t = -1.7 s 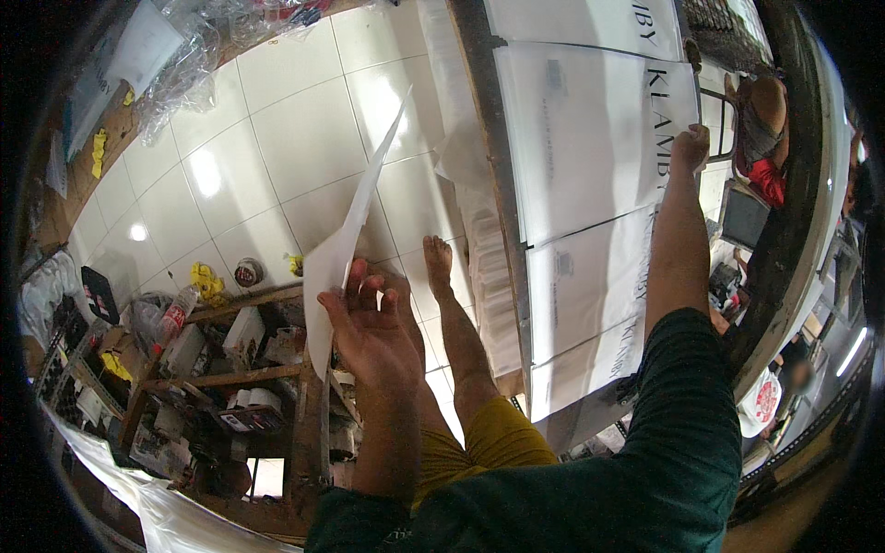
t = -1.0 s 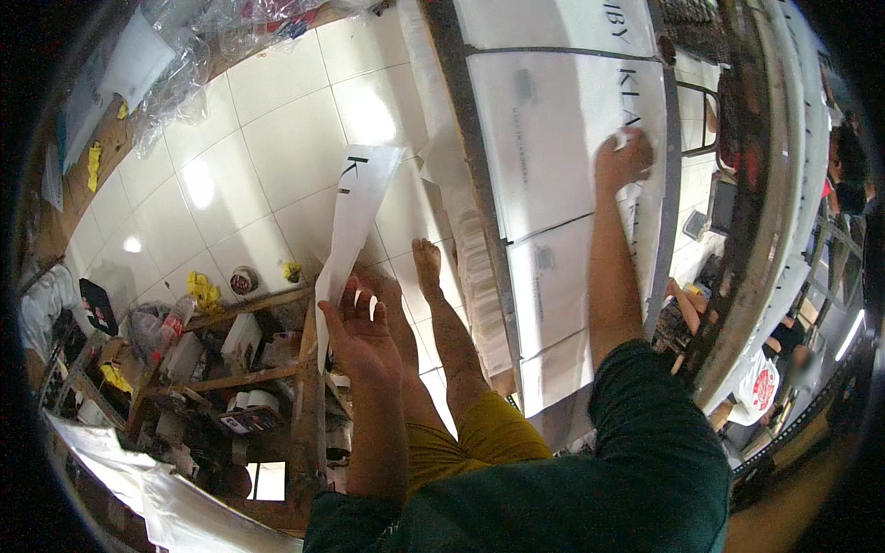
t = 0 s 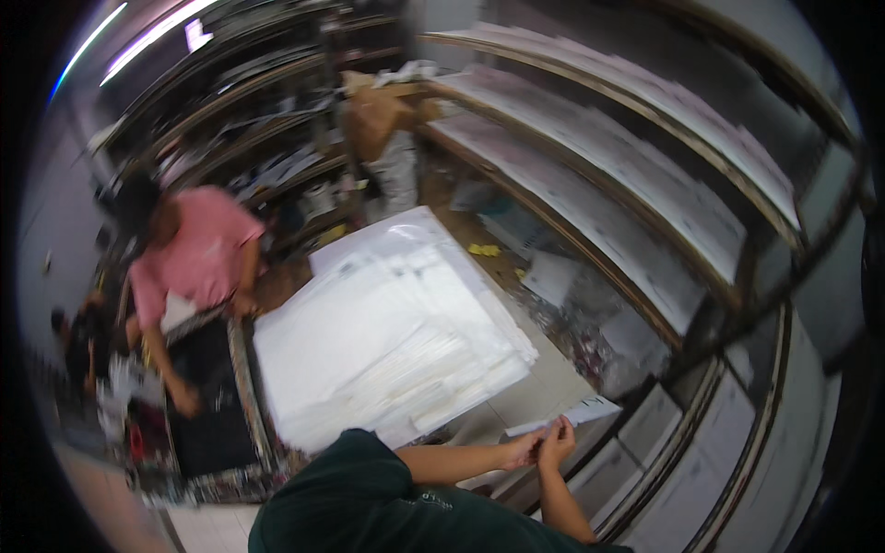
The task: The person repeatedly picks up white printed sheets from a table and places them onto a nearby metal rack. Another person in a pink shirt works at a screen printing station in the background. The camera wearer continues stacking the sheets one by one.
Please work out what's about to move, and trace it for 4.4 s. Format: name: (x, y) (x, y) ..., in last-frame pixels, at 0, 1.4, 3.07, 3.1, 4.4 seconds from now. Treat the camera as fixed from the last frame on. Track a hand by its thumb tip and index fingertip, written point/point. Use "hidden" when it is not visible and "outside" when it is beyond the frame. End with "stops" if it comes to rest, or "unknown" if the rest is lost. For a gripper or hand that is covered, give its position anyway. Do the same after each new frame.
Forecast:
white KLAMBY printed sheet: (564, 419) (565, 425) (576, 448) (576, 450) (554, 548)
white KLAMBY printed sheet: hidden hidden (250, 372) (256, 365) (447, 475)
left hand: (543, 430)/(549, 443) (442, 424)/(452, 429) (278, 374)/(292, 366) (282, 371)/(296, 364) (447, 534)/(449, 542)
right hand: (556, 423)/(559, 418) (595, 441)/(595, 431) (598, 449)/(600, 440) (597, 449)/(598, 440) outside

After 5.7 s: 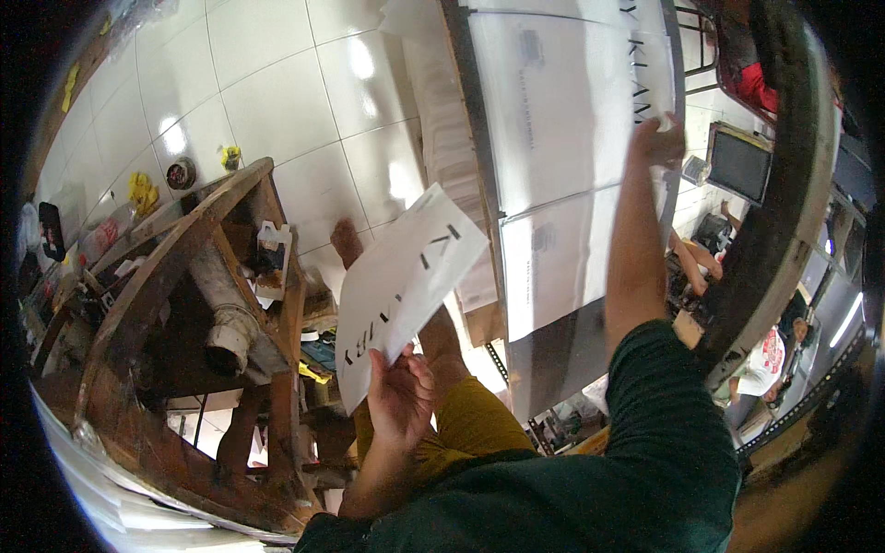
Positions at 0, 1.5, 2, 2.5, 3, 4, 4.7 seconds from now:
white KLAMBY printed sheet: (401, 290) (513, 371) (495, 351) (563, 426) (572, 395) (533, 324) (565, 248)
white KLAMBY printed sheet: hidden hidden hidden hidden outside hidden (417, 343)
left hand: (368, 352)/(404, 341) outside outside outside/(194, 536) outside/(180, 519) outside (407, 399)/(428, 388)
right hand: (657, 124)/(669, 119) (538, 90)/(500, 63) (547, 37)/(537, 26) (620, 143)/(608, 112) (637, 192)/(626, 124) (592, 303)/(590, 296) (643, 239)/(648, 239)

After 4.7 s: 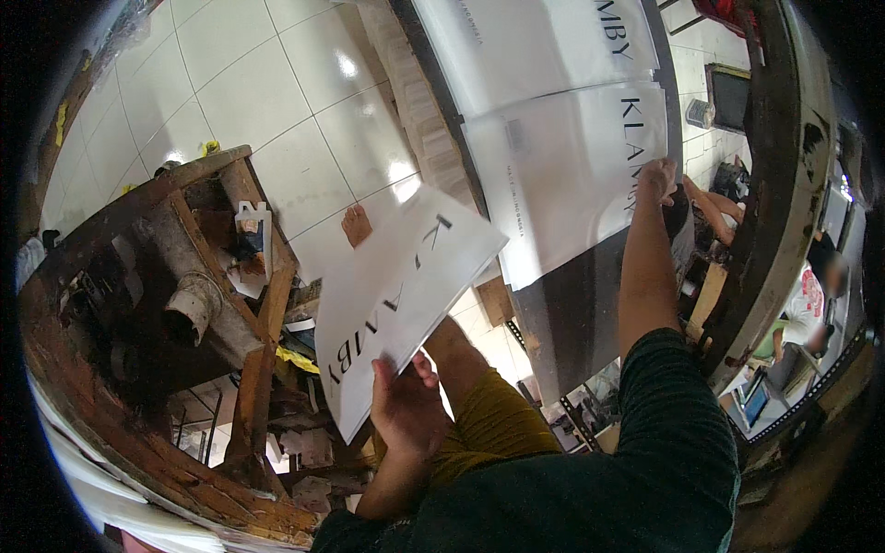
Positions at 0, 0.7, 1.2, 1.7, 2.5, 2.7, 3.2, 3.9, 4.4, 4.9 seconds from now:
white KLAMBY printed sheet: (394, 297) (370, 291) (334, 247) (147, 75) hidden hidden hidden hidden hidden hidden
left hand: (371, 361)/(399, 345) (330, 347)/(362, 330) (279, 316)/(311, 290) (204, 28)/outside unknown
right hand: (657, 160)/(662, 162) (573, 84)/(601, 64) (531, 72)/(566, 52) outside/(243, 32) unknown

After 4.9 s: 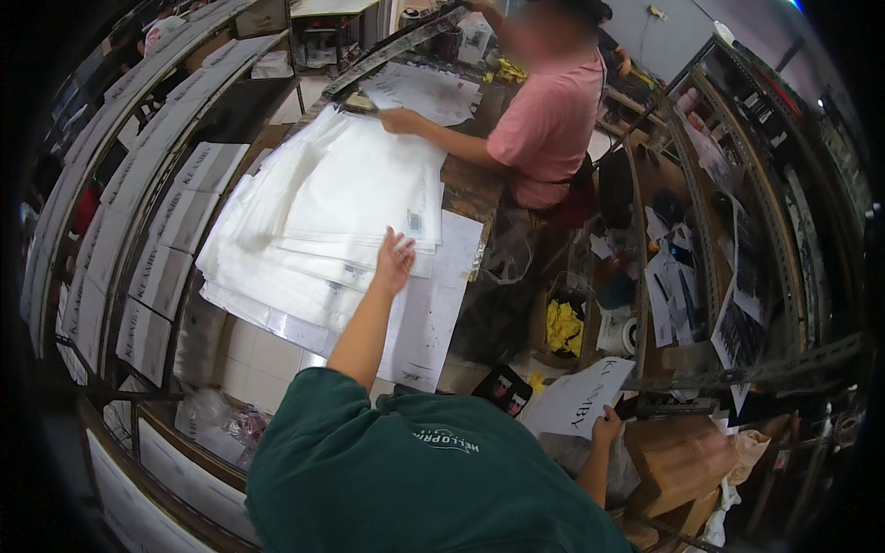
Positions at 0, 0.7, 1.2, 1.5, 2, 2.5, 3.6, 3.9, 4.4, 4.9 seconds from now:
white KLAMBY printed sheet: (577, 400) (607, 441) outside hidden outside outside hidden hidden hidden hidden
white KLAMBY printed sheet: (422, 94) (444, 206) (585, 319) (622, 351) (646, 400) (632, 401) (579, 385) (564, 386) (622, 427) (590, 411)
left hand: (389, 230)/(405, 235) (419, 220)/(422, 223) (571, 306)/(571, 310) (611, 336)/(610, 342) (641, 363)/(640, 368) (635, 368)/(633, 373) (596, 387)/(597, 395) (584, 404)/(580, 416) (478, 340)/(483, 352) (456, 302)/(463, 311)
right hand: (602, 419)/(606, 407) (679, 455)/(680, 434) unknown

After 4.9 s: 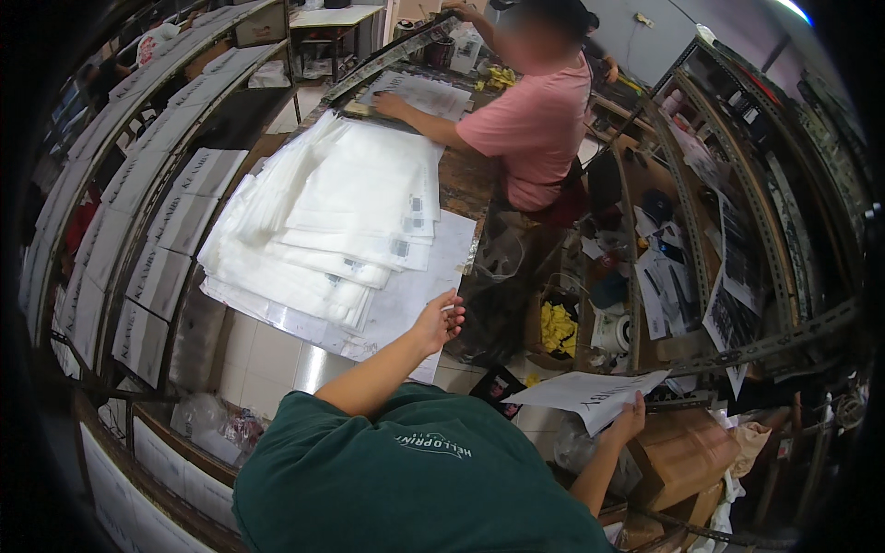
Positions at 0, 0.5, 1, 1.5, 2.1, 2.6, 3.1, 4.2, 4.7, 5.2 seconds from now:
white KLAMBY printed sheet: (588, 395) (583, 390) (623, 403) outside hidden hidden hidden hidden hidden hidden
white KLAMBY printed sheet: (419, 95) (419, 95) (421, 235) (478, 251) (535, 341) (518, 373) (524, 406) (462, 415) (508, 440) (501, 440)
left hand: (452, 291)/(459, 301) (388, 233)/(401, 242) (397, 219)/(395, 214) (463, 240)/(464, 251) (513, 301)/(514, 312) (514, 335)/(510, 346) (519, 362)/(523, 366) (390, 346)/(399, 360) (361, 280)/(371, 297) (360, 266)/(371, 281)
right hand: (626, 404)/(637, 391) (625, 418)/(635, 404) (658, 448)/(671, 419) unknown

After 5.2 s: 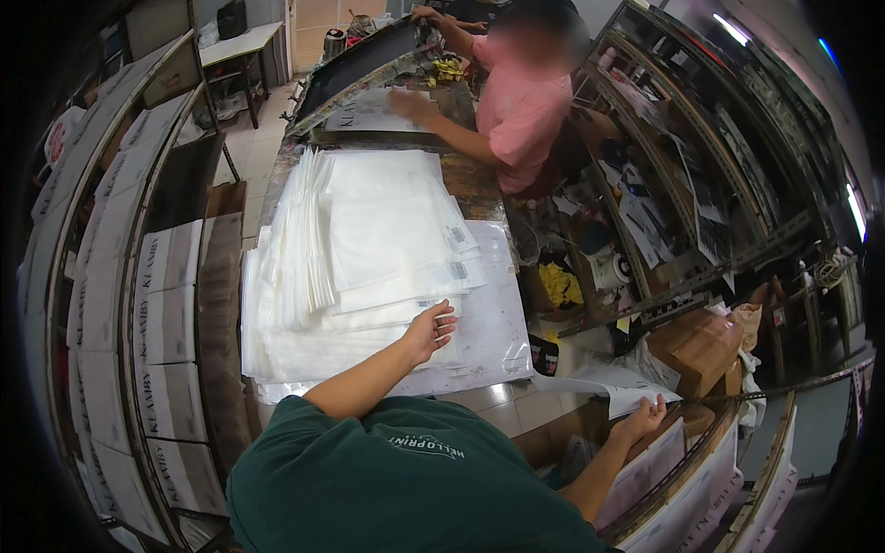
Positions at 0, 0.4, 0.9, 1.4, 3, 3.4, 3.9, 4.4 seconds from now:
white KLAMBY printed sheet: (615, 388) (607, 395) (621, 399) (687, 458) outside outside outside hidden
white KLAMBY printed sheet: (371, 111) (371, 111) (371, 111) (509, 265) (666, 502) (669, 475) (739, 478) (657, 465)
left hand: (445, 304)/(452, 313) (398, 262)/(406, 270) (373, 197)/(377, 209) (444, 256)/(448, 262) (592, 384)/(590, 396) (629, 361)/(630, 372) (622, 427)/(632, 401) (591, 367)/(605, 366)
right hand: (644, 401)/(658, 393) (643, 401)/(656, 392) (659, 412)/(667, 389) (779, 495)/(788, 469) unknown

